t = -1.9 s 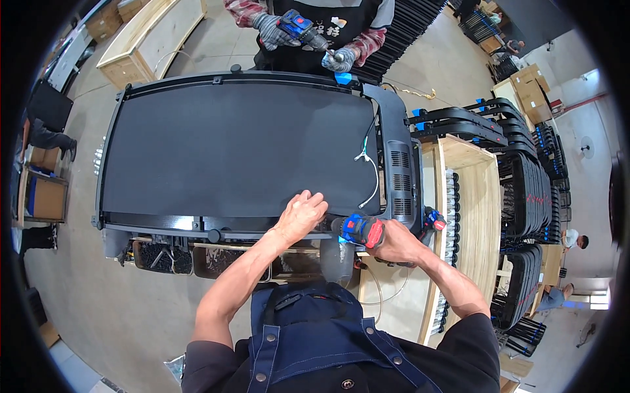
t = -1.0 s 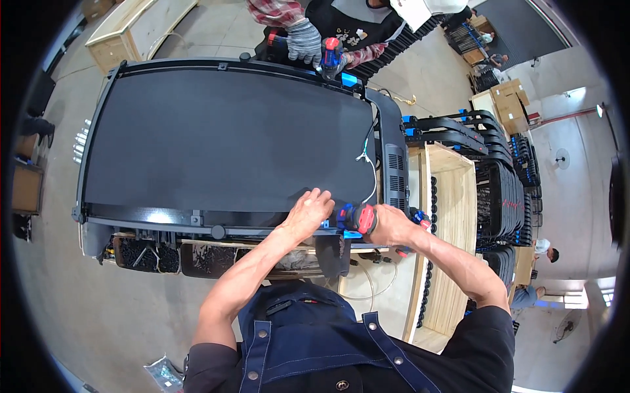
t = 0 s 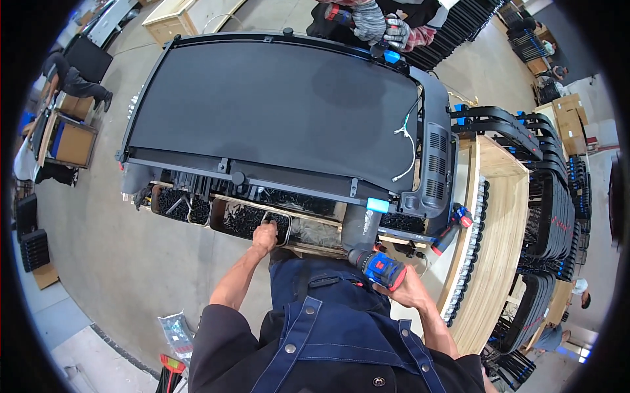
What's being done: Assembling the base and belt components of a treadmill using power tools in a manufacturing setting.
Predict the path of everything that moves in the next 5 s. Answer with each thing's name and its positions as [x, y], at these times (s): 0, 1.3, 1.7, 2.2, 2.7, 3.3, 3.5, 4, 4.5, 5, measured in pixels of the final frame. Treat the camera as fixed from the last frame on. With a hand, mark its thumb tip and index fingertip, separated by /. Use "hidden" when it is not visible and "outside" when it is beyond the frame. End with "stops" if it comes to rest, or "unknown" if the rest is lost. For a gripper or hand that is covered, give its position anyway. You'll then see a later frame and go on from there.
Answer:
blue and red cordless drill: [380, 268] [363, 253] [373, 258] [393, 252] [395, 220] [392, 210] [388, 207] [337, 257] [320, 234] hidden
assembled treadmill base with motor cover: [290, 118] [290, 118] [290, 118] [290, 118] [290, 118] [290, 118] [290, 118] [290, 118] [278, 110] [265, 128]
left hand: [272, 235]/[273, 229] [300, 223]/[307, 226] [312, 217]/[320, 222] [340, 206]/[347, 210] [358, 206]/[371, 215] [348, 217]/[357, 225] [293, 210]/[293, 202] [218, 183]/[216, 172] [221, 175]/[221, 172] [169, 202]/[160, 194]
right hand: [376, 288]/[380, 274] [354, 277]/[353, 257] [358, 277]/[363, 261] [371, 269]/[377, 255] [388, 242]/[394, 231] [387, 225]/[391, 216] [391, 227]/[398, 223] [327, 278]/[335, 268] [303, 249]/[317, 242] [262, 187]/[264, 193]

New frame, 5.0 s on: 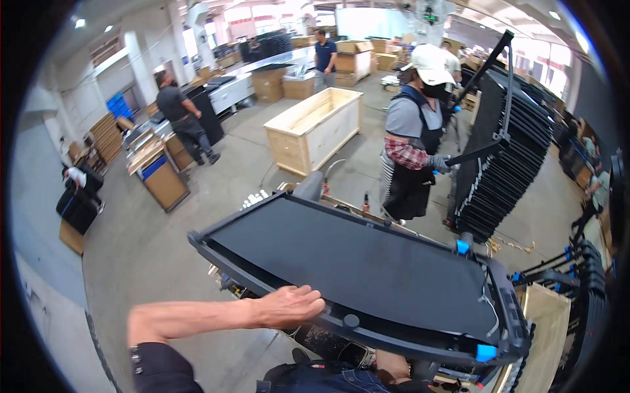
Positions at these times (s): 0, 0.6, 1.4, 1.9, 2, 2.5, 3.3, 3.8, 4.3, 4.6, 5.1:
assembled treadmill base with motor cover: [364, 275] [242, 296] [193, 244] [187, 205] [181, 202] [159, 204] [160, 183] [164, 176] stops
left hand: [308, 314]/[307, 307] [119, 311]/[118, 289] [87, 209]/[102, 198] [125, 179]/[131, 181] [126, 181]/[131, 182] [124, 198]/[129, 199] [134, 191]/[136, 191] [147, 201]/[147, 202] [159, 224]/[160, 227] [166, 236]/[164, 237] [197, 283]/[196, 283]
right hand: [350, 321]/[348, 326] [295, 282]/[278, 289] [214, 248]/[199, 255] [199, 193]/[188, 202] [194, 185]/[184, 195] [178, 157]/[171, 170] [175, 149]/[175, 153] [176, 198]/[176, 201] [152, 262]/[154, 267] [153, 291]/[154, 293] [163, 317]/[164, 318]

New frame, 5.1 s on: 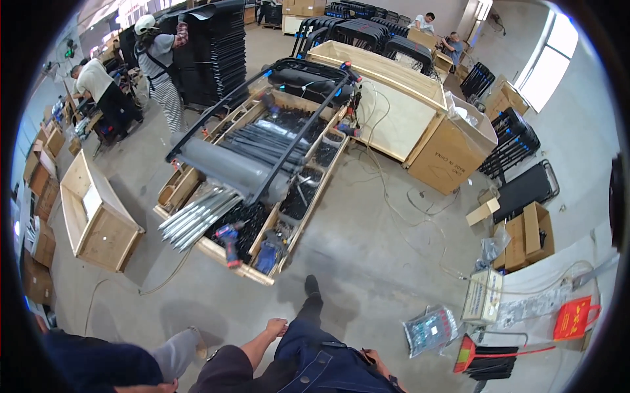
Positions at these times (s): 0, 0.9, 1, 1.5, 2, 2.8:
long black strip: hidden hidden hidden hidden [333, 154] [347, 120]
left hand: [287, 320]/[287, 324] [346, 318]/[355, 318] [350, 312]/[360, 311] [357, 281]/[367, 281] [328, 223]/[331, 226] [301, 115]/[302, 119]
right hand: [357, 351]/[356, 353] [298, 182]/[298, 177] [297, 181]/[297, 176] [282, 163]/[287, 168] [351, 160]/[352, 169] [386, 124]/[384, 131]

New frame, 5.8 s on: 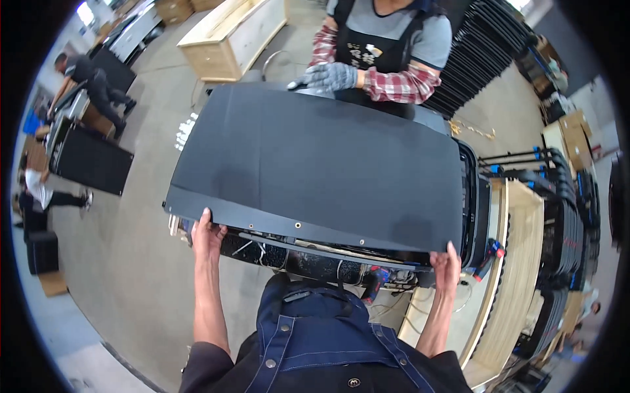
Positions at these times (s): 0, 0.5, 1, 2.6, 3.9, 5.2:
treadmill deck board with black belt: [320, 167] [308, 174] [304, 168] [312, 168] stops
black pneumatic screwdriver with hose: hidden hidden hidden [447, 288] [472, 349] [380, 268]
left hand: [205, 210]/[210, 210] [208, 215]/[214, 220] [215, 227]/[219, 235] [254, 307]/[258, 312] [234, 242]/[235, 240] [314, 279]/[316, 272]
right hand: [452, 242]/[444, 240] [437, 252]/[436, 262] [433, 256]/[429, 262] [438, 288]/[443, 288] [491, 353]/[493, 322] [396, 254]/[400, 239]

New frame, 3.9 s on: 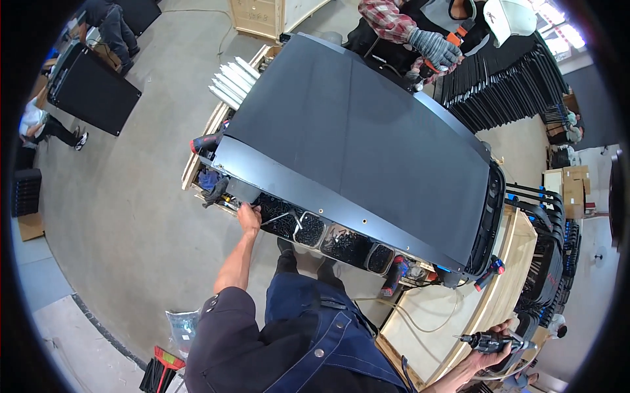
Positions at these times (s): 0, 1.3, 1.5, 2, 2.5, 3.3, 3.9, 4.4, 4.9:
black pneumatic screwdriver with hose: [492, 342] [458, 268] [447, 264] [437, 253] [404, 225] [423, 216] [411, 233] [412, 248] [409, 218]
left hand: [254, 207]/[256, 206] [386, 268]/[386, 260] [384, 268]/[382, 261] [366, 247]/[366, 242] [366, 237]/[364, 245] [373, 228]/[362, 228] [366, 226]/[358, 229] [370, 229]/[361, 232] [351, 225]/[349, 225]
right hand: [508, 345]/[510, 321] [468, 254]/[470, 242] [460, 250]/[461, 238] [445, 241]/[451, 224] [373, 228]/[377, 211] [386, 215]/[397, 193] [372, 221]/[389, 204] [381, 232]/[401, 219] [380, 207]/[394, 190]

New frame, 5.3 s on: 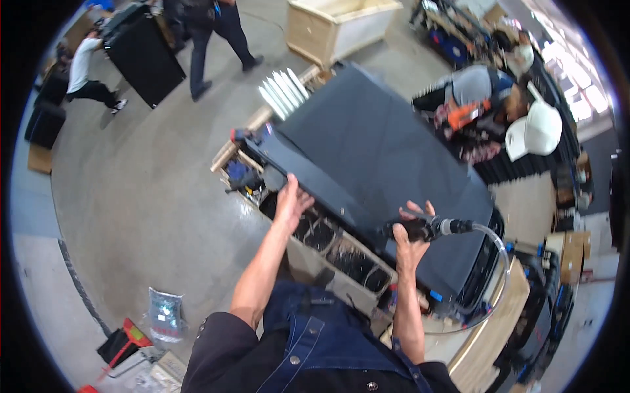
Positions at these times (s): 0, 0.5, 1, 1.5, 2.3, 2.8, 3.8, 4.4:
silver socket wrench: [291, 228] [288, 238] [285, 250] [301, 268] [379, 287] [341, 274] [353, 258] [353, 260]
left hand: [290, 175]/[306, 180] [299, 224]/[298, 216] [288, 245]/[297, 240] [313, 247]/[312, 256] [375, 284]/[376, 278] [354, 250]/[350, 255] [370, 237]/[368, 238] [368, 236]/[370, 235]
right hand: [395, 223]/[424, 204] [321, 247]/[324, 244] [319, 241]/[322, 241] [334, 247]/[331, 243] [385, 286]/[380, 281] [398, 257]/[411, 235] [391, 238]/[405, 221] [393, 242]/[407, 209]

